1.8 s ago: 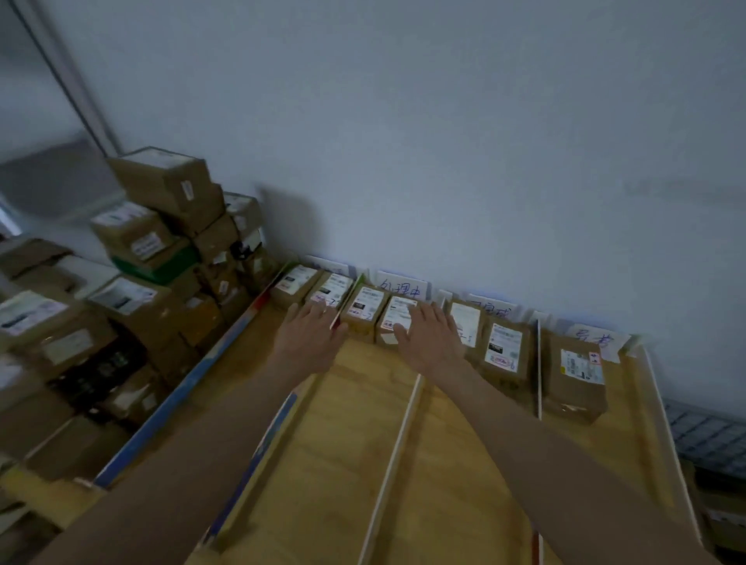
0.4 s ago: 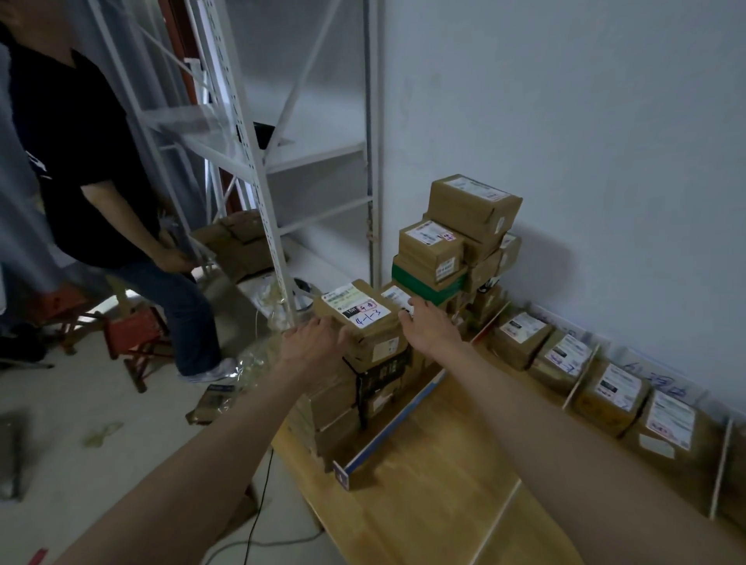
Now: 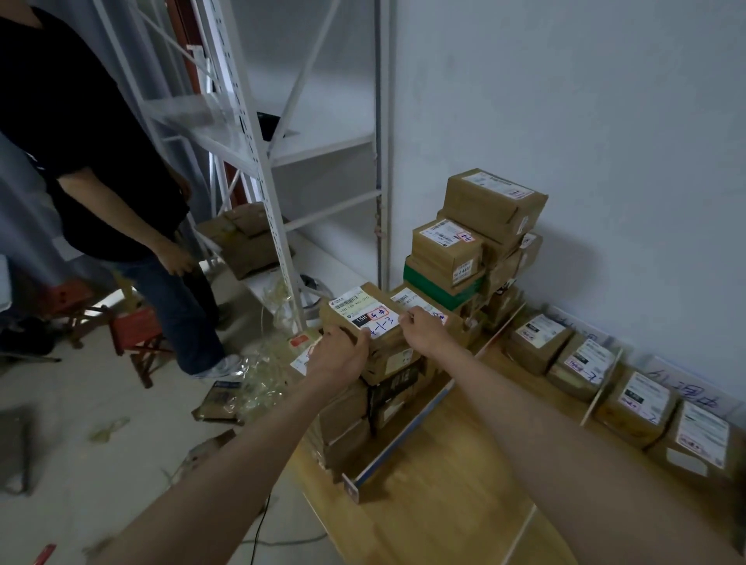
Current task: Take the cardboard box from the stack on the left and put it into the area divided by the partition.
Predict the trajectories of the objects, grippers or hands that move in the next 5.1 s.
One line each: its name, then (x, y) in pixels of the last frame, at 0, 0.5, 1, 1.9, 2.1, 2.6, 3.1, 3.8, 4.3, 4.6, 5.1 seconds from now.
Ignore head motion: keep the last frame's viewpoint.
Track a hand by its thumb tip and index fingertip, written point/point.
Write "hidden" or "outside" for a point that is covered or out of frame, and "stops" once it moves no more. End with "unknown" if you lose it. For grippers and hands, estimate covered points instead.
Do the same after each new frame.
cardboard box marked 4-1-3: (366, 326) (373, 302) (505, 388) outside outside outside outside outside outside outside outside
left hand: (366, 326)/(334, 328) (350, 293)/(337, 279) (454, 359)/(446, 368) outside outside outside outside outside outside outside outside
right hand: (400, 312)/(403, 316) (386, 300)/(392, 309) (522, 395)/(533, 403) outside outside outside outside outside outside outside outside

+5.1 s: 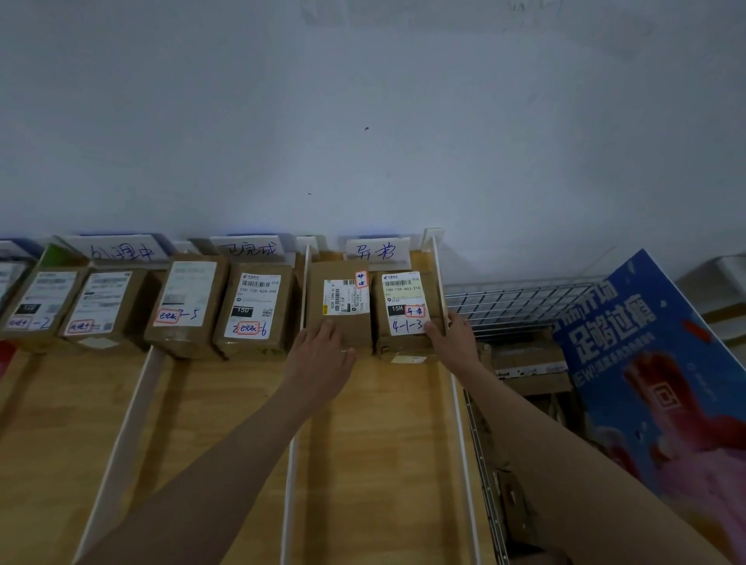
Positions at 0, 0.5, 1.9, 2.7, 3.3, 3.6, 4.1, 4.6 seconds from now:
right hand: (422, 323)/(442, 315) (440, 340)/(451, 329) unknown

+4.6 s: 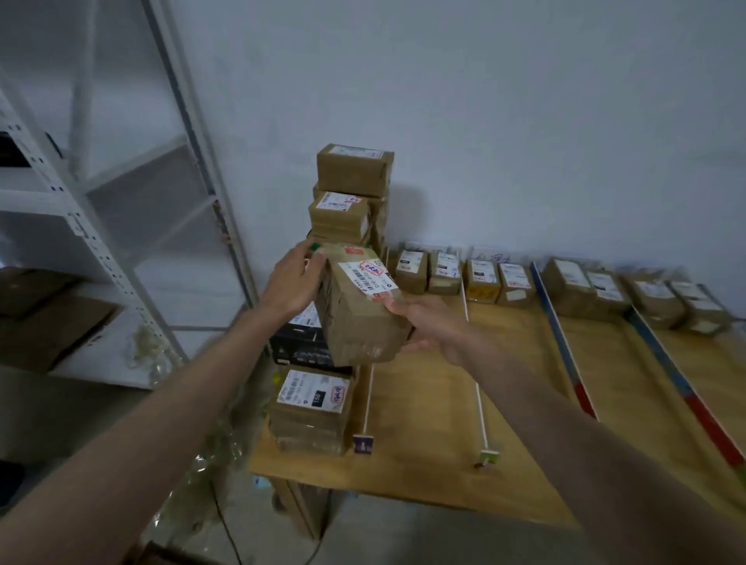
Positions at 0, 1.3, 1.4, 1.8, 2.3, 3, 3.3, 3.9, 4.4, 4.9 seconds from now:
taped cardboard box with slanted label: (361, 303) (654, 385) (669, 385) (667, 365) (607, 339) (582, 328) (586, 324) stops
left hand: (323, 246)/(322, 239) (597, 365)/(571, 351) (612, 368)/(584, 355) (616, 348)/(589, 337) (575, 329)/(556, 320) (558, 331)/(541, 321) (557, 331)/(539, 320) (541, 319)/(517, 307) (452, 321)/(424, 310) (337, 271)/(322, 262)
right hand: (383, 297)/(384, 304) (697, 386)/(687, 397) (712, 384)/(700, 394) (709, 363)/(701, 376) (631, 335)/(634, 345) (602, 328)/(606, 335) (612, 322)/(619, 327) (613, 312)/(611, 300) (531, 306)/(528, 297) (413, 258)/(421, 257)

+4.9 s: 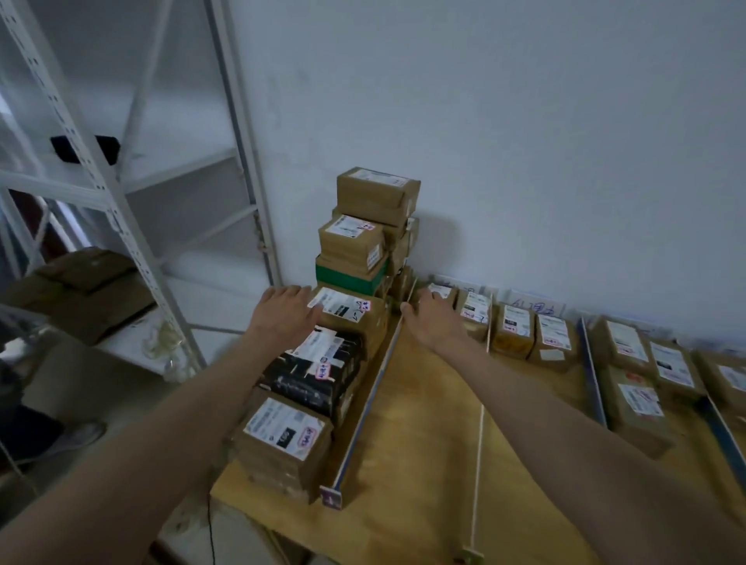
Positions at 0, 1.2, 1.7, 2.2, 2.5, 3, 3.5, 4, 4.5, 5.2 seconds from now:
small cardboard box with red-marked sticker: (351, 240) (356, 241) (371, 257) (409, 280) (475, 318) (627, 414) outside outside outside outside
left hand: (319, 301)/(310, 289) (336, 216)/(330, 204) (354, 221)/(359, 214) (386, 242)/(386, 225) (428, 284)/(422, 285) (546, 370)/(532, 352) (728, 477)/(685, 453) outside outside outside/(726, 438)
right hand: (404, 300)/(418, 299) (345, 238)/(364, 232) (362, 258)/(368, 259) (407, 283)/(410, 284) (480, 323)/(479, 325) (661, 435)/(651, 433) outside outside outside outside

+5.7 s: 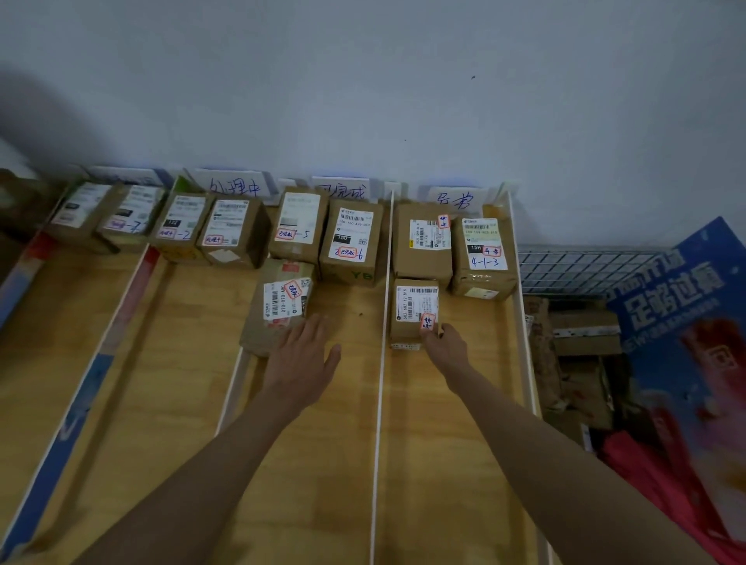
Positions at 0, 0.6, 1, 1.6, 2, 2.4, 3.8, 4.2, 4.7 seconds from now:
left hand: (339, 343)/(327, 315) (241, 322)/(229, 288) outside outside outside outside outside outside outside
right hand: (427, 327)/(435, 328) (328, 303)/(339, 267) (51, 386)/(88, 330) outside outside outside outside outside outside

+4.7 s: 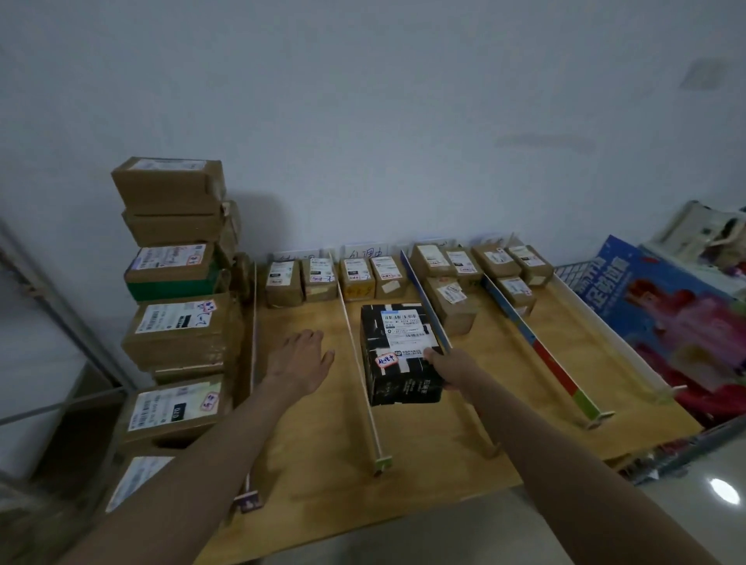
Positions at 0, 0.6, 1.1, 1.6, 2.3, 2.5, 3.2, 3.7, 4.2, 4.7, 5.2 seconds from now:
black box with white label: (400, 353) (410, 328) (385, 310) (372, 310) stops
flat cardboard box with 150 label: (138, 483) (138, 483) (138, 483) (138, 483) (138, 483) (138, 483) (138, 483) (177, 484) (171, 488) (231, 450) (294, 407)
left hand: (332, 346)/(322, 331) (359, 336)/(341, 327) (347, 311)/(334, 306) (335, 315)/(324, 309) (330, 298)/(316, 290) (328, 314)/(313, 304) (198, 423)/(178, 410) (127, 490)/(113, 474) (121, 478)/(110, 455) (192, 422)/(177, 397) (282, 421)/(276, 424)
right hand: (424, 350)/(430, 363) (431, 323)/(434, 338) (402, 308)/(405, 320) (387, 311)/(392, 320) (383, 276)/(385, 264) (386, 289)/(387, 273) (316, 372)/(318, 350) (209, 452)/(222, 439) (184, 459)/(197, 467) (240, 440)/(249, 455) (302, 411)/(309, 422)

